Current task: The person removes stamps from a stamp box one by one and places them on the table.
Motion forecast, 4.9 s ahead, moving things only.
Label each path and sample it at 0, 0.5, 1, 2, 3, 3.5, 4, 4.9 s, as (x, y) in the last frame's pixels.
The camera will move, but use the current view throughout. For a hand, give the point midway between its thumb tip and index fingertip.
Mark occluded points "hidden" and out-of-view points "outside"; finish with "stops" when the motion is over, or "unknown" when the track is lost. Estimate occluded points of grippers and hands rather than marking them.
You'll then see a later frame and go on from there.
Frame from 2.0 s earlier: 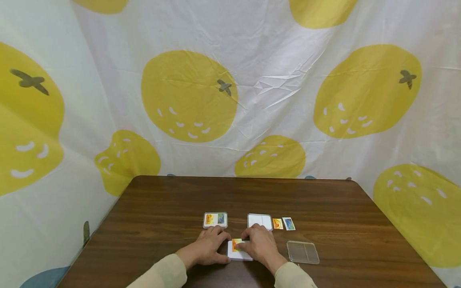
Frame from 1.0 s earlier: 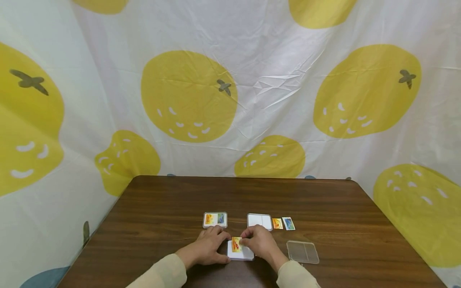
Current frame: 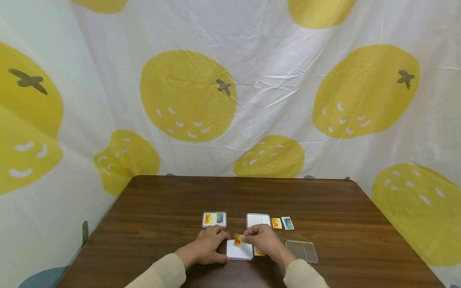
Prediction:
orange and yellow stamp: (239, 241) (245, 239) (252, 236) (270, 242) (271, 247) stops
right hand: (245, 234) (250, 232) (257, 229) (273, 235) stops

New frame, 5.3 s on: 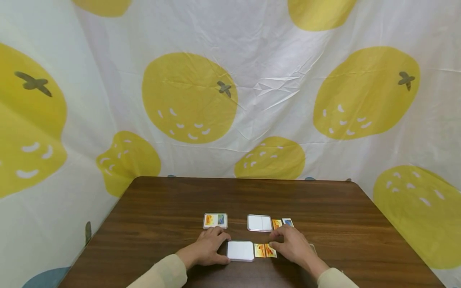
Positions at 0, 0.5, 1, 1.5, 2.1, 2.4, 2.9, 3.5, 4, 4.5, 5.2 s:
clear plastic box lid: (300, 254) (300, 254) (300, 254) (300, 254) (300, 254) (300, 254) (302, 252) (302, 252) (300, 251) (296, 248) (276, 245)
right hand: (271, 237) (269, 234) (274, 233) (283, 233) (296, 239) (299, 242) (300, 247) (300, 247) (298, 246) (295, 243) (276, 238)

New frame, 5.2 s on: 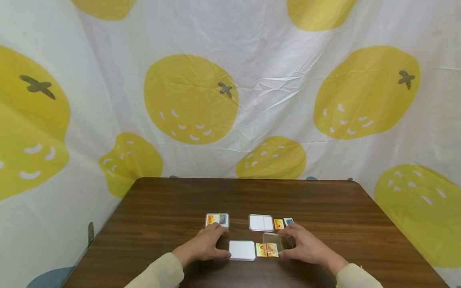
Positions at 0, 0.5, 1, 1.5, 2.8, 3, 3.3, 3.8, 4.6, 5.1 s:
clear plastic box lid: (277, 244) (261, 243) (250, 242) (243, 241) (242, 248) stops
right hand: (278, 238) (263, 238) (253, 237) (247, 236) (249, 241) stops

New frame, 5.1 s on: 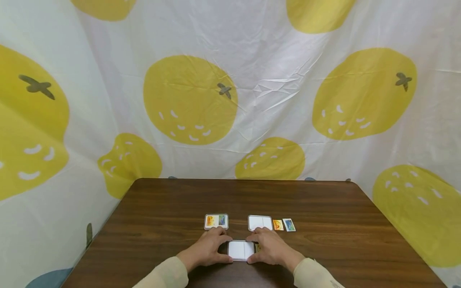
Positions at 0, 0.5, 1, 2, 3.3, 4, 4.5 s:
left hand: (236, 244) (236, 244) (236, 245) (236, 244) (224, 234) (215, 223) (212, 219)
right hand: (247, 245) (248, 245) (248, 245) (248, 244) (251, 231) (248, 224) (240, 219)

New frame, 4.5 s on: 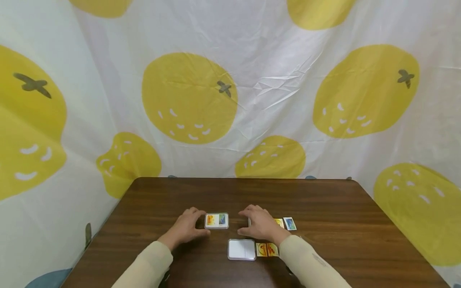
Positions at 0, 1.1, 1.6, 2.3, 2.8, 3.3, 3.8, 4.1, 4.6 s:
right hand: (241, 218) (230, 215) (229, 216) stops

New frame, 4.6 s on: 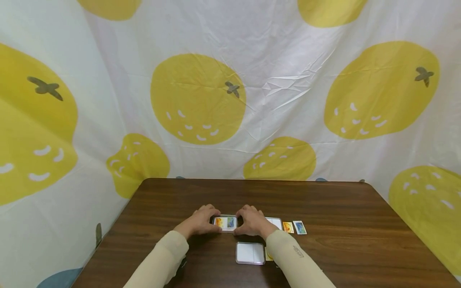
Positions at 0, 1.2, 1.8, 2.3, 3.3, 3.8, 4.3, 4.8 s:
clear plastic box lid: (225, 222) (210, 217) (192, 219) (187, 222) stops
left hand: (225, 217) (208, 212) (192, 215) (187, 217) (187, 214) (195, 209) (207, 208) (218, 211)

